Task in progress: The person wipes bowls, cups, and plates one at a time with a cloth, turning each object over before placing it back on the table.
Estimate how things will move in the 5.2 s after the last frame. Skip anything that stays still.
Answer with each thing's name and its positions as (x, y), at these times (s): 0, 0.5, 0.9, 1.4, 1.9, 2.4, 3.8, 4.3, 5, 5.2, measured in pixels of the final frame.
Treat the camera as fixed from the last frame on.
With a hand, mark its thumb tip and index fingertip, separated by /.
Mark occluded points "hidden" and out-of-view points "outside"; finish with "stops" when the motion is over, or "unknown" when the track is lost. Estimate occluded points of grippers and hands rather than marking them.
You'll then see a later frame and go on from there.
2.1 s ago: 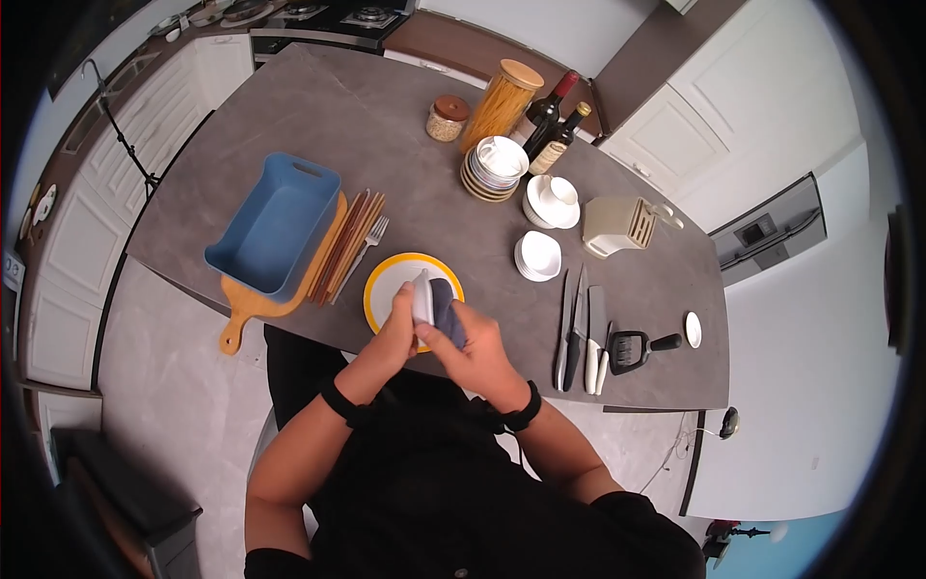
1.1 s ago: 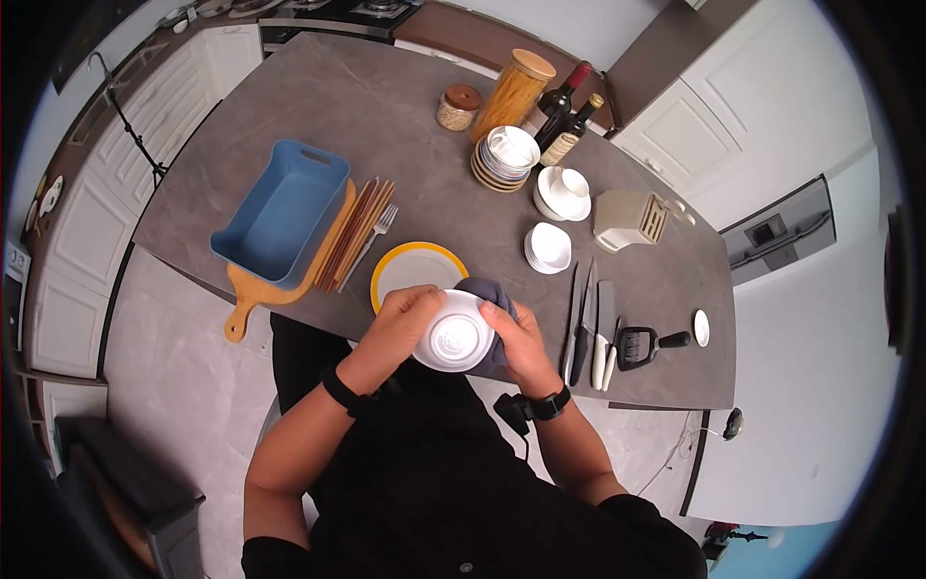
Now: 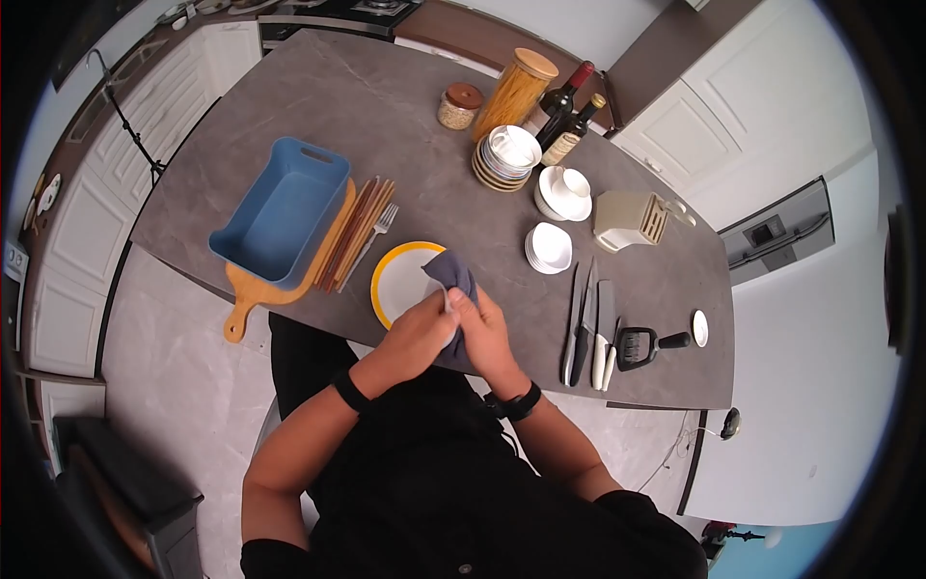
small white bowl: (450, 317) (464, 340) (472, 353) (483, 321) (459, 309) (478, 320) (552, 244) stops
dark grey cloth: (453, 282) (454, 292) (453, 303) (470, 382) (513, 319) (520, 345) (474, 287) (428, 282) (400, 261) (371, 273)
yellow-rimmed plate: (411, 284) (411, 284) (411, 284) (411, 284) (411, 284) (411, 284) (411, 284) (398, 304) (413, 308) (421, 296)
left hand: (457, 319)/(453, 313) (466, 382)/(469, 358) (471, 400)/(473, 371) (468, 367)/(476, 341) (453, 346)/(456, 334) (475, 355)/(484, 347) (386, 299)/(370, 308) (383, 294)/(390, 302) (374, 286)/(395, 297) (359, 273)/(396, 279)
right hand: (458, 291)/(441, 284) (476, 296)/(445, 304) (475, 305)/(446, 312) (467, 332)/(451, 318) (525, 299)/(500, 309) (506, 326)/(507, 338) (485, 283)/(496, 280) (423, 296)/(434, 279) (395, 280)/(396, 257) (381, 303)/(373, 283)

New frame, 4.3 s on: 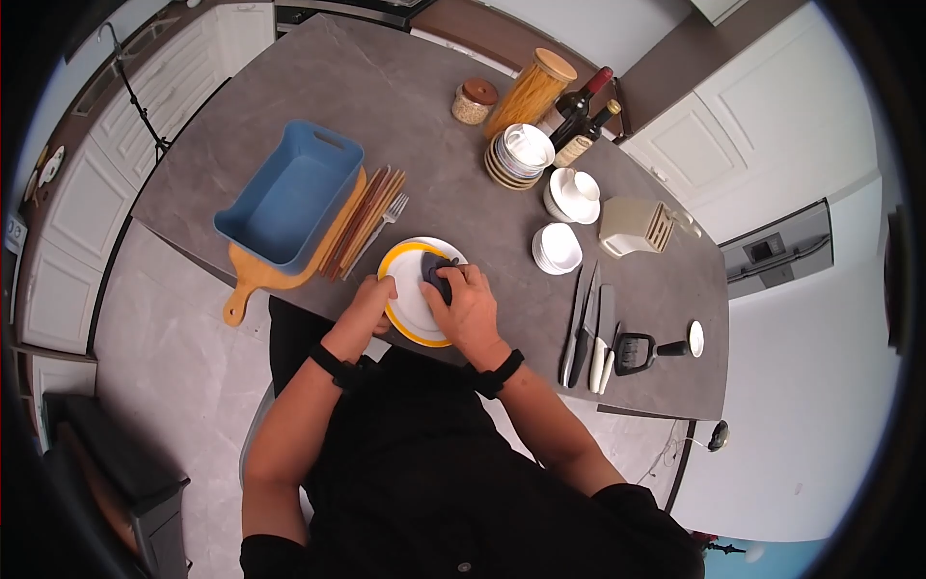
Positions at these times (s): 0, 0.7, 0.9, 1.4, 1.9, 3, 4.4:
dark grey cloth: (437, 275) (410, 251) (382, 262) (395, 297) (471, 264) (487, 306) (437, 338)
yellow-rimmed plate: (420, 294) (430, 295) (437, 283) (438, 273) (434, 295) (413, 275) (419, 260)
left hand: (391, 285)/(396, 293) (381, 275)/(401, 288) (368, 261)/(404, 270) (375, 262)/(402, 271) (391, 301)/(397, 298) (371, 288)/(383, 274) (391, 280)/(398, 271)
right hand: (431, 289)/(443, 272) (404, 270)/(407, 247) (390, 293)/(383, 272) (404, 335)/(395, 316) (470, 289)/(472, 271) (490, 268)/(472, 263) (449, 281)/(441, 268)

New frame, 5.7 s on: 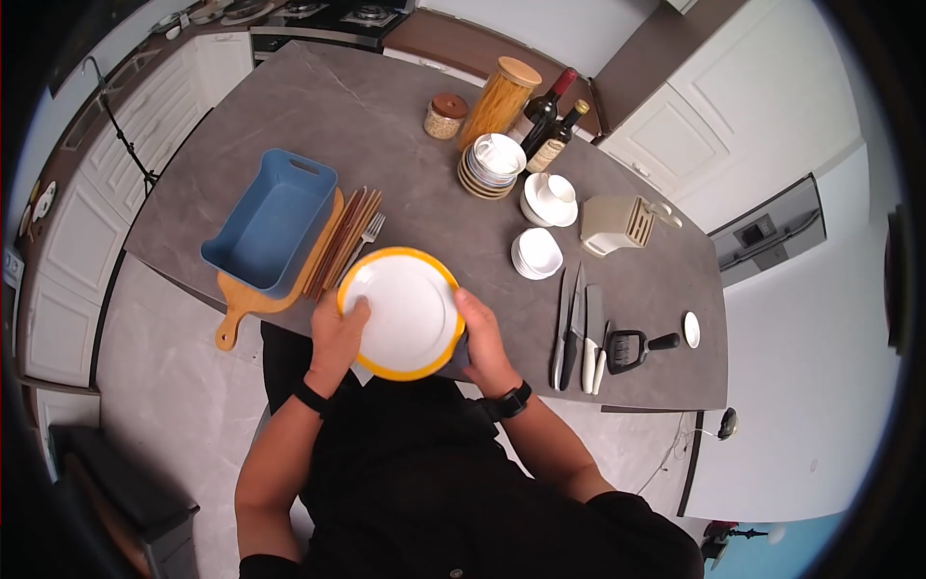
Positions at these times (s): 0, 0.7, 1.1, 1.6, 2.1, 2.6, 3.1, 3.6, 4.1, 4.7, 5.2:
dark grey cloth: hidden hidden (511, 316) (518, 293) (521, 288) (533, 290) (500, 312) (478, 302) (412, 293) (425, 268) (373, 270)
yellow-rimmed plate: (401, 313) (470, 303) (468, 244) (468, 233) (472, 238) stops
left hand: (367, 300)/(361, 298) (434, 275)/(416, 293) (439, 214)/(423, 227) (440, 204)/(425, 216) (446, 219)/(427, 223) (451, 237)/(432, 219) (422, 254)/(407, 238) (387, 288)/(368, 269) (381, 287)/(360, 276) (379, 290)/(390, 306) (373, 289)/(396, 305)
right hand: (460, 292)/(436, 291) (472, 318)/(459, 289) (533, 291)/(512, 293) (541, 264)/(520, 271) (546, 265)/(531, 272) (553, 264)/(542, 278) (512, 288)/(501, 301) (486, 285)/(485, 287) (416, 321)/(420, 288) (427, 290)/(436, 266) (379, 295)/(376, 265)

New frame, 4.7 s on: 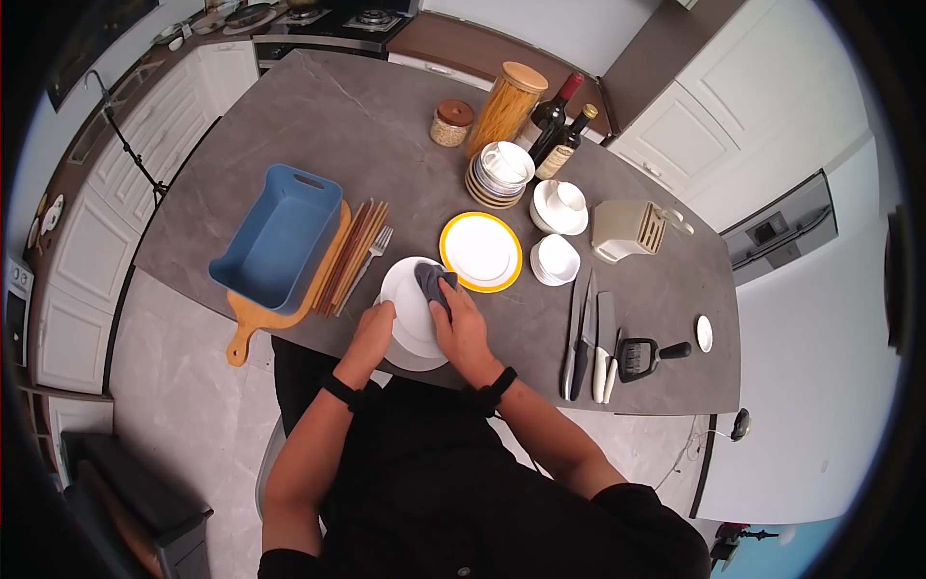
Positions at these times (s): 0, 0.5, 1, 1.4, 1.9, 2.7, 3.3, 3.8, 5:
dark grey cloth: (433, 284) (380, 287) (386, 329) (456, 281) (390, 317) (420, 329) (403, 321) (487, 364) (476, 385)
white plate: (418, 307) (430, 311) (416, 287) (426, 316) (448, 337) (411, 306) (438, 329) (423, 328) (426, 340)
left hand: (387, 306)/(399, 321) (381, 307)/(404, 321) (365, 300)/(381, 312) (394, 341)/(393, 342) (396, 350)/(405, 349) (376, 330)/(392, 330) (405, 351)/(412, 352) (377, 341)/(390, 339) (393, 339)/(406, 334)
right hand: (435, 306)/(444, 281) (387, 312)/(383, 283) (397, 358)/(388, 330) (460, 309)/(464, 285) (402, 342)/(389, 314) (438, 359)/(429, 333) (423, 348)/(411, 322) (486, 308)/(466, 308) (457, 338)/(445, 328)

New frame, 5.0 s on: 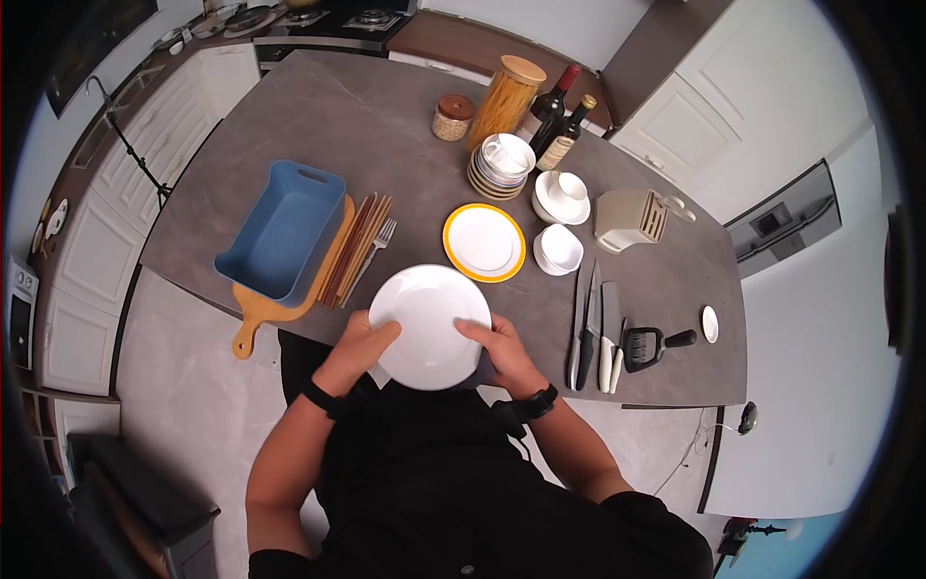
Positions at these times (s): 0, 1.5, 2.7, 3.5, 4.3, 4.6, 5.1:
dark grey cloth: (480, 372) hidden (498, 358) (430, 299) (380, 313) (390, 339) (409, 290)
white plate: (430, 327) (466, 316) (486, 242) stops
white plate: (406, 277) (406, 277) (406, 277) (414, 313) (386, 317) (377, 314) (390, 362)
left hand: (397, 327)/(410, 322) (428, 289)/(422, 303) (461, 238)/(442, 226) (396, 299)/(376, 301) (361, 295)/(394, 325) (373, 304)/(389, 320) (405, 337)/(407, 338)
right hand: (460, 325)/(449, 316) (478, 308)/(456, 290) (515, 336)/(495, 339) (432, 311)/(439, 295) (380, 331)/(380, 309) (401, 357)/(397, 336) (413, 310)/(409, 286)

